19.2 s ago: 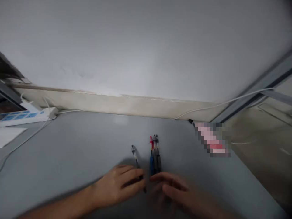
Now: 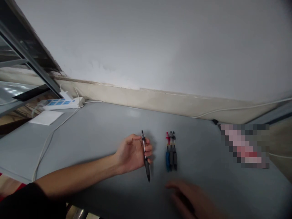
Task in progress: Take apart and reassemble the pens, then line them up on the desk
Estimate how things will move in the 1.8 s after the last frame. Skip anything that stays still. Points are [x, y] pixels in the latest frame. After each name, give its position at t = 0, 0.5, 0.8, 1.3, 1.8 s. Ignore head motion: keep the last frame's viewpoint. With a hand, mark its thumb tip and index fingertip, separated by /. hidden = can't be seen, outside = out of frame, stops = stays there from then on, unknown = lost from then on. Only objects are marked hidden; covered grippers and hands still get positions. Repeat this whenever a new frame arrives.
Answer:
black gel pen: [146, 156] [155, 148] [164, 150] stops
red and blue pen: [168, 152] [168, 152] [168, 152] [173, 162] [190, 168]
left hand: [143, 138]/[148, 142] [144, 139]/[154, 132] [145, 146]/[154, 133] [148, 160]/[155, 145] [147, 158]/[151, 149]
right hand: [179, 191]/[167, 186] [174, 176]/[163, 168] [172, 176]/[164, 172] [189, 180]/[180, 181] [204, 182]/[208, 185]

